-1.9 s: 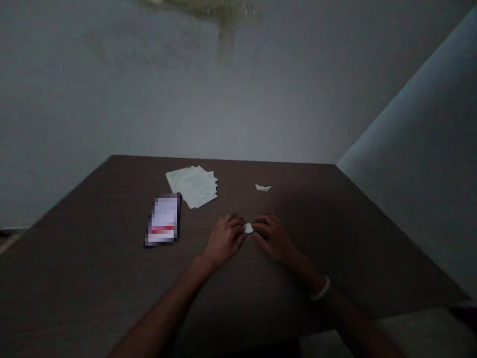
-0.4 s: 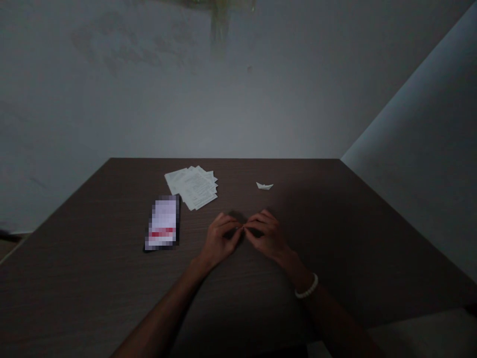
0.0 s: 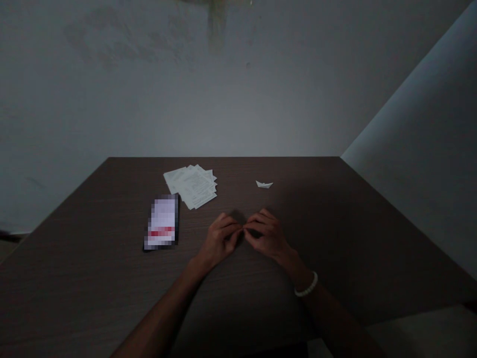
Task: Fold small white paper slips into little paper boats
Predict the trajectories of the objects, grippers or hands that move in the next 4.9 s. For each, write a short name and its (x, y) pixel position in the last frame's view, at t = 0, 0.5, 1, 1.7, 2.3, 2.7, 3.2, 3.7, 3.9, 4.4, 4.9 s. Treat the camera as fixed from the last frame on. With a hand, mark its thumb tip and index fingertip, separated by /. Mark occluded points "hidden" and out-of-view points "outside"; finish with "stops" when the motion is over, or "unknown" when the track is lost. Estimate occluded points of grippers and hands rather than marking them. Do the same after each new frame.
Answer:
left hand: (241, 230)/(246, 231) (242, 228)/(244, 232) (242, 227)/(241, 228) (236, 224)/(238, 220) (239, 225)/(244, 224) (237, 229)/(241, 229) (237, 232)/(238, 237) (237, 235)/(239, 237) (238, 237)/(239, 237) (237, 234)/(241, 234) (238, 233)/(238, 231)

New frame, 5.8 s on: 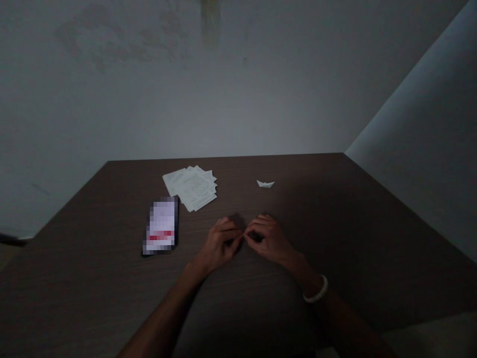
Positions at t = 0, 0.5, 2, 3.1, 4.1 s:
right hand: (246, 235)/(247, 237) (248, 233)/(247, 234) (250, 231)/(250, 235) (247, 229)/(248, 231) (253, 226)/(252, 227)

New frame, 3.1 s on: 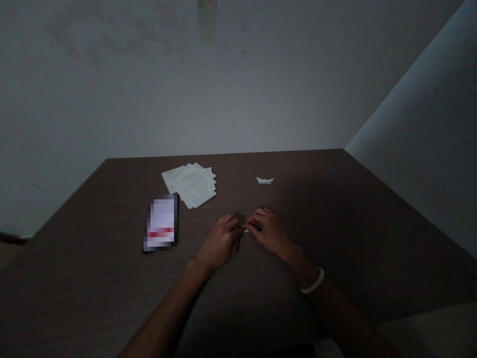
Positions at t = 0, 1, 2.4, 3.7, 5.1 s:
left hand: (239, 235)/(247, 233) (240, 237)/(244, 238) (245, 234)/(249, 228) (237, 244)/(243, 238) (233, 237)/(235, 223)
right hand: (246, 225)/(247, 226) (252, 222)/(251, 223) (258, 221)/(254, 221) (250, 227)/(250, 229) (253, 221)/(249, 221)

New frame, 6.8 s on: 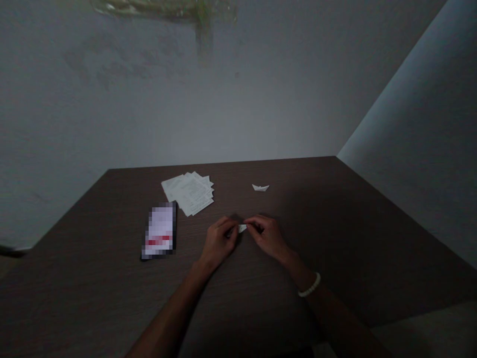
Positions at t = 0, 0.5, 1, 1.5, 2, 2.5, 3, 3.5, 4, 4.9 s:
left hand: (237, 227)/(241, 228) (239, 228)/(243, 229) (239, 230)/(243, 223) (240, 227)/(241, 226) (237, 224)/(239, 231) (235, 225)/(237, 231) (239, 227)/(240, 232) (236, 226)/(234, 234) (234, 225)/(231, 235) (238, 226)/(237, 230)
right hand: (248, 225)/(243, 224) (249, 227)/(244, 224) (257, 223)/(251, 219) (258, 223)/(251, 219) (254, 225)/(249, 221) (252, 223)/(248, 223) (253, 223)/(248, 222) (250, 223)/(248, 225) stops

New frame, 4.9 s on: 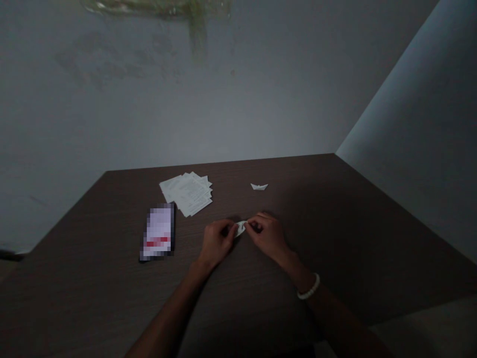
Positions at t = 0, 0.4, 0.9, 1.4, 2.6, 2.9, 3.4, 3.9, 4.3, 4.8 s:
small folded white paper boat: (241, 228) (240, 228) (242, 231) (241, 230) (241, 229) (241, 230) (240, 234) (233, 227) (234, 227) (262, 200)
left hand: (236, 226)/(236, 230) (238, 227)/(237, 234) (239, 228)/(240, 235) (237, 228)/(235, 238) (237, 227)/(235, 234) (238, 227)/(235, 232) (238, 226)/(242, 221) (226, 219)/(227, 223) stops
right hand: (247, 223)/(248, 228) (244, 225)/(244, 231) (242, 226)/(245, 233) (245, 225)/(248, 234) (245, 225)/(246, 232) (244, 224)/(245, 231) (242, 227)/(242, 233) (238, 240)/(236, 235) (247, 229)/(241, 229) (274, 198)/(270, 199)

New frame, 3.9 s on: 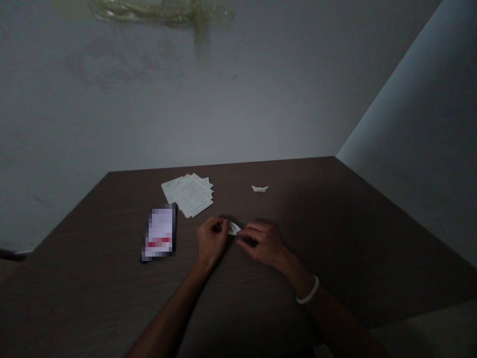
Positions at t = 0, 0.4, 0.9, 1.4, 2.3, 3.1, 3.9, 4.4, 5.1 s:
small folded white paper boat: (234, 229) (235, 228) (263, 202) (260, 196) stops
flat white paper slip: (195, 201) (195, 201) (195, 201) (195, 201) (195, 201) (195, 201) (194, 197) (194, 196) (205, 189)
left hand: (227, 221)/(228, 225) (226, 220)/(228, 226) (225, 221)/(229, 225) (225, 222)/(229, 226) (225, 222)/(229, 226) (207, 201)/(202, 196) (204, 195)/(197, 193) (200, 197)/(202, 197) (209, 199)/(212, 201)
right hand: (238, 242)/(236, 237) (248, 231)/(241, 231) (274, 200)/(271, 201) (269, 194)/(265, 195) (274, 194)/(268, 192) (250, 229)/(246, 227) stops

